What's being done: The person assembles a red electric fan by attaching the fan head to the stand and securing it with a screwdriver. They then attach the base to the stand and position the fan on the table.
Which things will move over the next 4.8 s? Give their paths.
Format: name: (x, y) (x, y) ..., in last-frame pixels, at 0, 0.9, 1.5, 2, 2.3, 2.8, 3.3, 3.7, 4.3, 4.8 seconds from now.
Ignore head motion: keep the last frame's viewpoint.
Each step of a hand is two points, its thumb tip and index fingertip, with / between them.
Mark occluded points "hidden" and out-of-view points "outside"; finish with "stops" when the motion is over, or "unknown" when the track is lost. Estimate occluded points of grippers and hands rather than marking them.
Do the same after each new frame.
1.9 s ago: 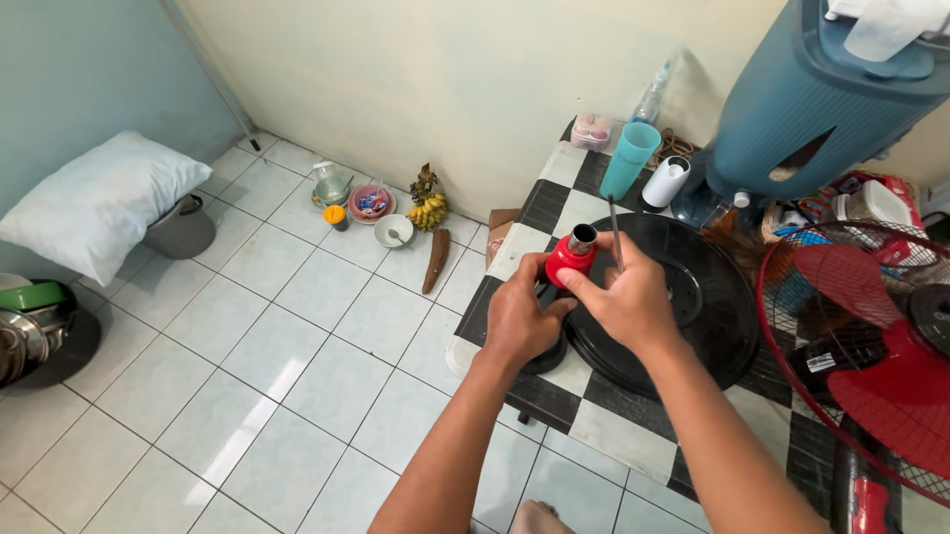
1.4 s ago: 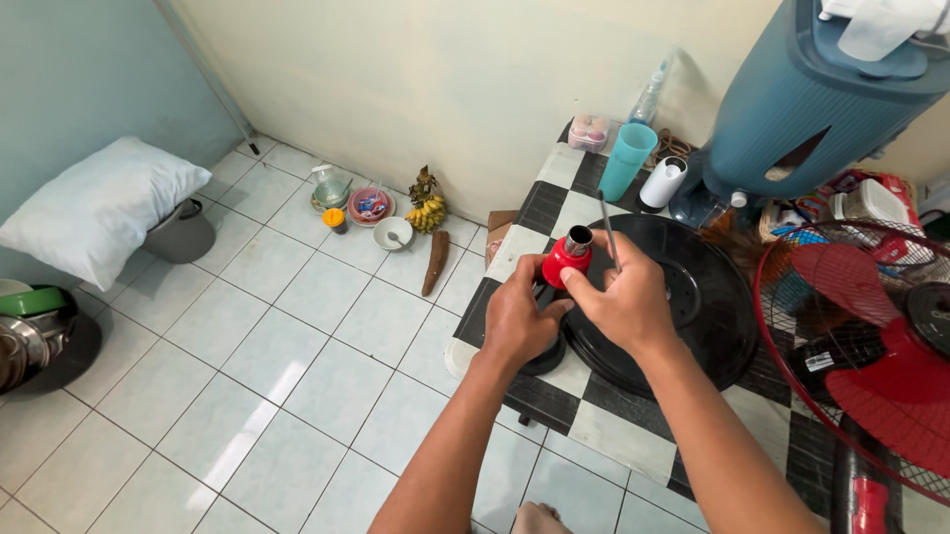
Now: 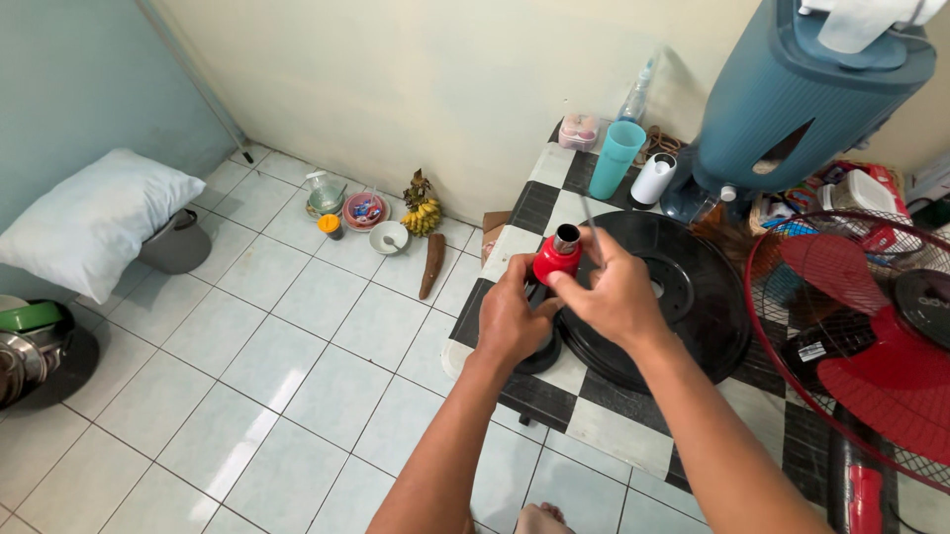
screwdriver with black and red handle: (600, 255) (597, 251) (605, 230) (603, 229) (604, 226) (601, 225) (629, 283) (666, 322) (662, 307) (658, 299)
left hand: (561, 301)/(539, 257) (562, 300)/(539, 257) (572, 279)/(558, 224) (579, 282)/(541, 219) (576, 274)/(545, 241) (573, 272)/(536, 218) (569, 279)/(547, 235) (562, 343)/(509, 295) (536, 371)/(490, 333) (538, 348)/(495, 310)
right hand: (545, 270)/(558, 244) (551, 272)/(577, 244) (559, 241)/(567, 230) (558, 247)/(582, 243) (557, 245)/(580, 243) (552, 244)/(575, 241) (631, 284)/(620, 290) (665, 324)/(664, 321) (652, 308)/(659, 305) (655, 293)/(665, 285)

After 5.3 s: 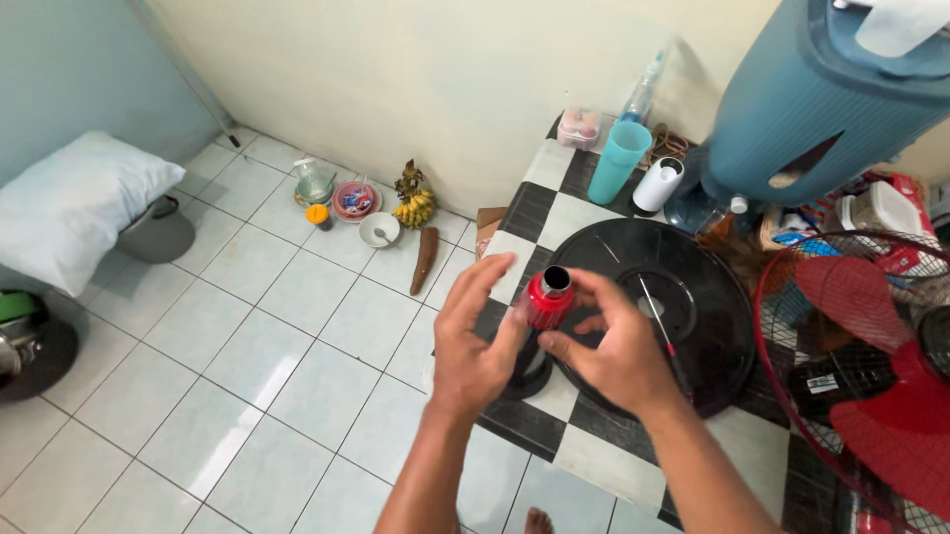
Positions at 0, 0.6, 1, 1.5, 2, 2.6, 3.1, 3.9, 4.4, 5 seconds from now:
left hand: (521, 304)/(511, 250) (546, 282)/(563, 261) (550, 270)/(547, 256) (547, 265)/(515, 236) (546, 269)/(508, 234) (542, 268)/(508, 240) (542, 269)/(507, 241) (548, 298)/(537, 235) (564, 318)/(542, 261) (564, 324)/(539, 266)
right hand: (542, 330)/(557, 268) (525, 314)/(550, 264) (524, 317)/(557, 270) (523, 310)/(560, 264) (511, 304)/(558, 272) (523, 319)/(539, 259) (528, 314)/(538, 257) (548, 290)/(546, 259) (550, 290)/(545, 263) (559, 271)/(552, 242)

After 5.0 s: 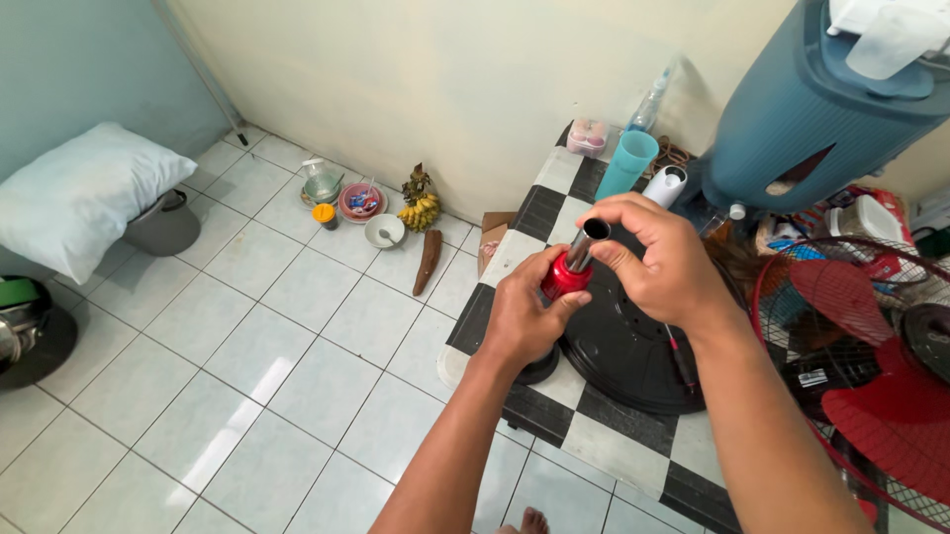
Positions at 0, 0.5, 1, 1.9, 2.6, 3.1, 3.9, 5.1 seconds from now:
left hand: (593, 299)/(569, 247) (574, 318)/(553, 265) (575, 318)/(553, 257) (575, 320)/(551, 261) (574, 322)/(553, 266) (575, 320)/(552, 267) (571, 320)/(554, 268) (577, 318)/(558, 272)
right hand: (594, 247)/(588, 221) (559, 302)/(580, 254) (560, 296)/(581, 243) (559, 293)/(563, 245) (559, 292)/(578, 245) (559, 302)/(568, 253) (565, 296)/(600, 269) (543, 280)/(576, 227)

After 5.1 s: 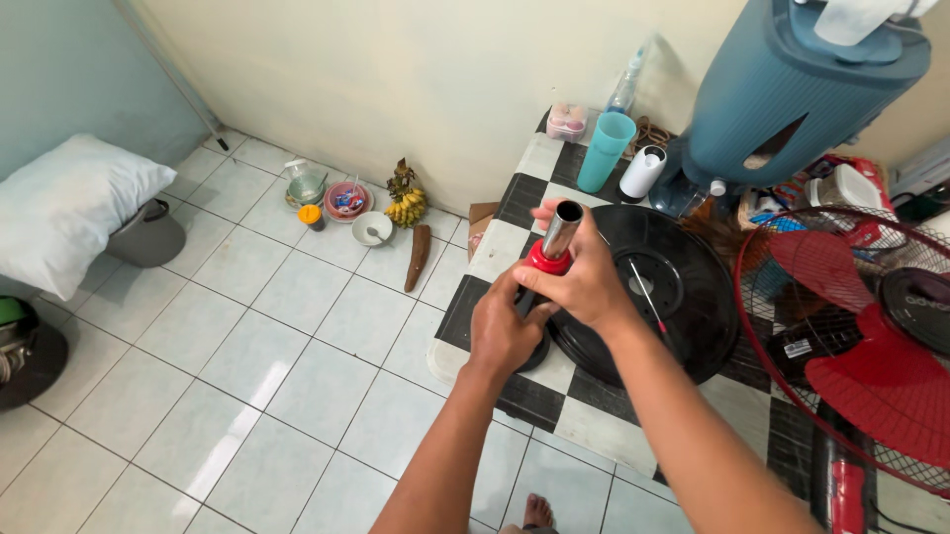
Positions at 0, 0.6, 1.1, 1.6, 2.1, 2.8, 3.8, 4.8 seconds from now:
right hand: (519, 270)/(548, 215) (521, 267)/(532, 225) (517, 249)/(542, 242) (541, 286)/(562, 243) (539, 286)/(555, 242) (540, 285)/(545, 241) (539, 282)/(548, 246) (525, 276)/(554, 246)

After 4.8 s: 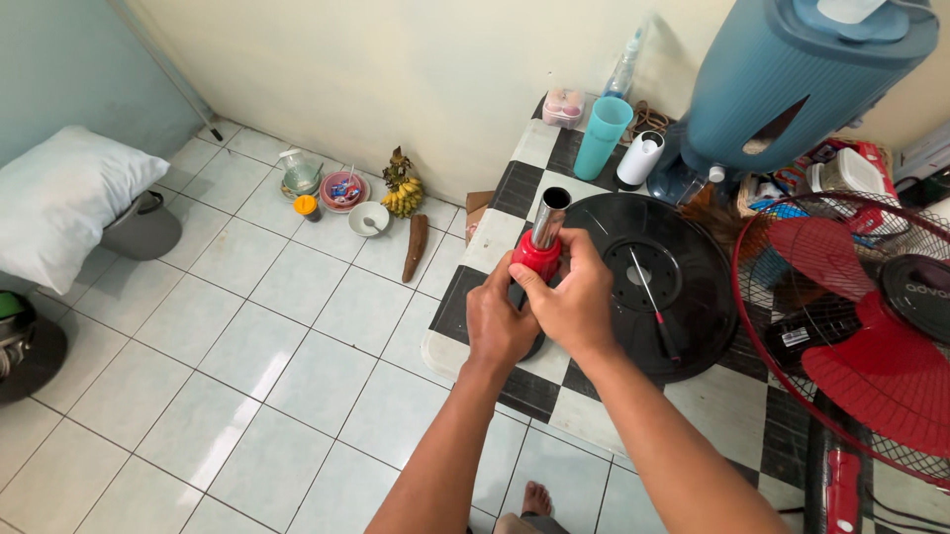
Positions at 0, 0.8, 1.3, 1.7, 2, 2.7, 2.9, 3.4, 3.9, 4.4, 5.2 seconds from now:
black fan stand pole with red collar and chrome tube: (528, 282) (530, 285) (533, 281) (532, 282) (530, 283) (530, 282) (533, 281) (490, 256) (537, 294) (495, 265) (540, 248)
screwdriver with black and red handle: (656, 310) (656, 310) (656, 310) (656, 310) (656, 310) (656, 310) (656, 310) (656, 310) (656, 310) (656, 310) (689, 366)
left hand: (540, 289)/(530, 246) (536, 301)/(525, 252) (542, 300)/(533, 252) (555, 293)/(530, 250) (554, 294)/(529, 252) (555, 293)/(528, 245) (539, 295)/(530, 245) (514, 252)/(476, 219) (473, 226)/(487, 250) (449, 223)/(457, 225) (551, 240)/(522, 222)
right hand: (514, 268)/(544, 237) (523, 273)/(533, 239) (528, 269)/(538, 226) (544, 218)/(539, 182) (541, 216)/(539, 185) (532, 242)/(545, 199) (514, 278)/(538, 242) (611, 283)/(601, 273) (649, 369)/(630, 351) (649, 357)/(647, 343) (691, 403)/(700, 395)

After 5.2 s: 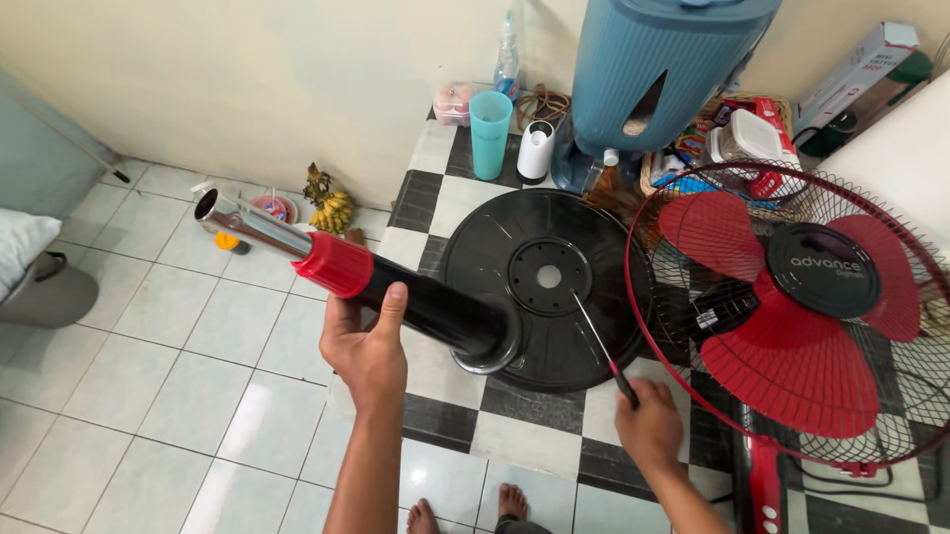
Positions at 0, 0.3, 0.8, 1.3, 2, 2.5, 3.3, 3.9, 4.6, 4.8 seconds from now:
black fan stand pole with red collar and chrome tube: (393, 292) (397, 293) (394, 299) (397, 282) (534, 201) (572, 195) (577, 203) stops
screwdriver with black and red handle: (610, 360) (652, 393) stops
left hand: (401, 283)/(371, 266) (408, 288)/(373, 267) (405, 293)/(368, 270) (413, 283)/(372, 256) (505, 250)/(474, 197) (454, 359)/(447, 352) (488, 420)/(497, 365) stops
right hand: (621, 395)/(629, 385) (648, 427)/(660, 417) (648, 424)/(671, 412) (607, 439)/(649, 401) (493, 231)/(535, 181) (538, 206)/(575, 180) (547, 201)/(589, 182) (557, 200)/(602, 159) (566, 219)/(585, 185) (563, 221)/(590, 186)

